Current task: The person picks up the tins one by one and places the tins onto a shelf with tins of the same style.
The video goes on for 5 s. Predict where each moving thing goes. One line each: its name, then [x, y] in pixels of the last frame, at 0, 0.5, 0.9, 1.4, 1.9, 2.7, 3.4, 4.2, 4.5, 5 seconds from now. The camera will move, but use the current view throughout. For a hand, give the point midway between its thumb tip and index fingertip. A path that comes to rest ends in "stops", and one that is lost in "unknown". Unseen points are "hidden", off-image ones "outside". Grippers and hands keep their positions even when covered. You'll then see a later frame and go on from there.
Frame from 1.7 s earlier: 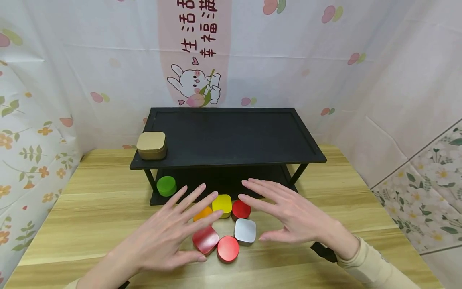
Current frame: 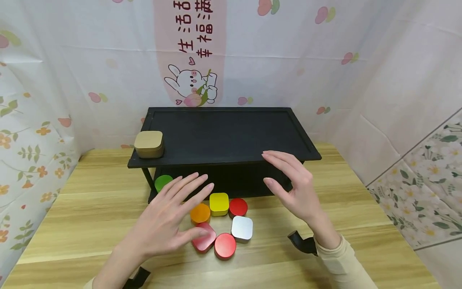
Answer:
left hand: [213, 210] [207, 204] [205, 202] [203, 202] [206, 203] [204, 202] [203, 203] [202, 225] [204, 233] [205, 239]
right hand: [267, 168] [292, 150] [303, 145] [312, 143] stops

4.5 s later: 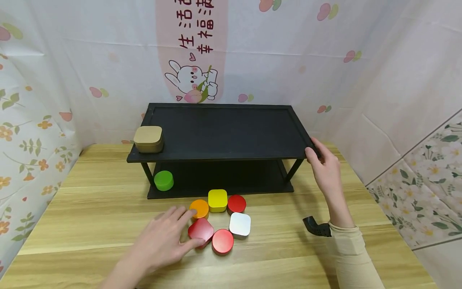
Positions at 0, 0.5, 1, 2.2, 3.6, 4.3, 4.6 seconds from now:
red square tin: [201, 232] [201, 232] [201, 233] [198, 230] [197, 203] [200, 178] [201, 165]
left hand: [202, 229] [203, 235] [202, 236] [198, 231] [197, 205] [198, 179] [199, 167]

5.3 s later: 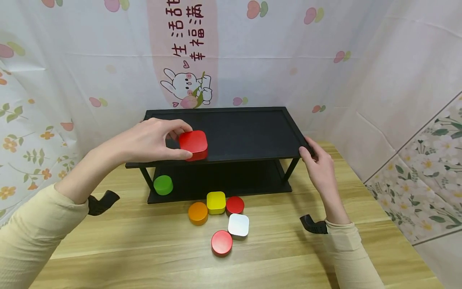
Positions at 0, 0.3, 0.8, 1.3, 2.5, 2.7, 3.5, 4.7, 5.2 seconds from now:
left hand: [193, 145] [191, 139] [190, 138] [189, 140] [188, 141] [189, 137] [205, 136] [233, 190] [232, 192]

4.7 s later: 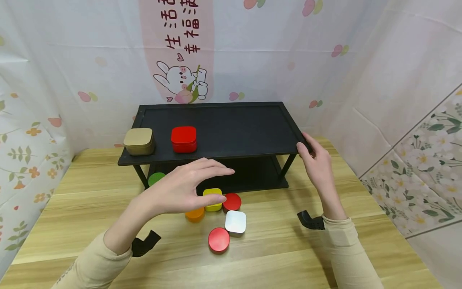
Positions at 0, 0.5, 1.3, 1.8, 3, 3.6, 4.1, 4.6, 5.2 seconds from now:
yellow square tin: [213, 199] [213, 199] [213, 199] [213, 199] [214, 199] [216, 198] [222, 199] [226, 192] [232, 176]
left hand: [230, 188] [229, 190] [226, 193] [223, 197] [220, 201] [222, 200] [228, 201] [232, 193] [239, 178]

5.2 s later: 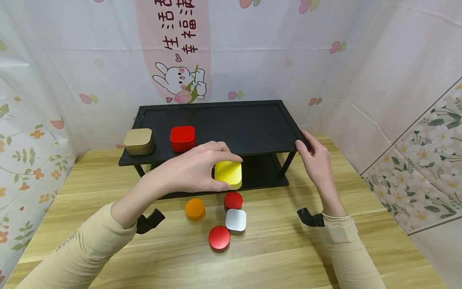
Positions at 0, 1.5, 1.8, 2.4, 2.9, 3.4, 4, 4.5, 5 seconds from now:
yellow square tin: [228, 174] [224, 134] stops
left hand: [237, 176] [231, 134] [231, 133] [233, 134] [233, 133] [232, 133] [233, 132] [237, 130] [252, 155]

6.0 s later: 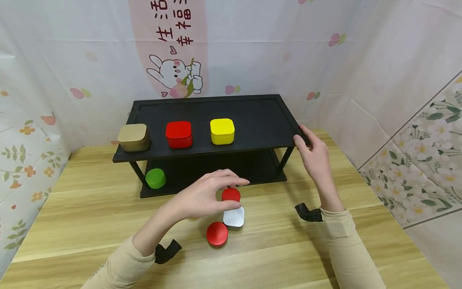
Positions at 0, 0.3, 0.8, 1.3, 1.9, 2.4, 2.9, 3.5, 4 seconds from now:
left hand: [246, 197] [243, 204] [242, 214] [244, 218] stops

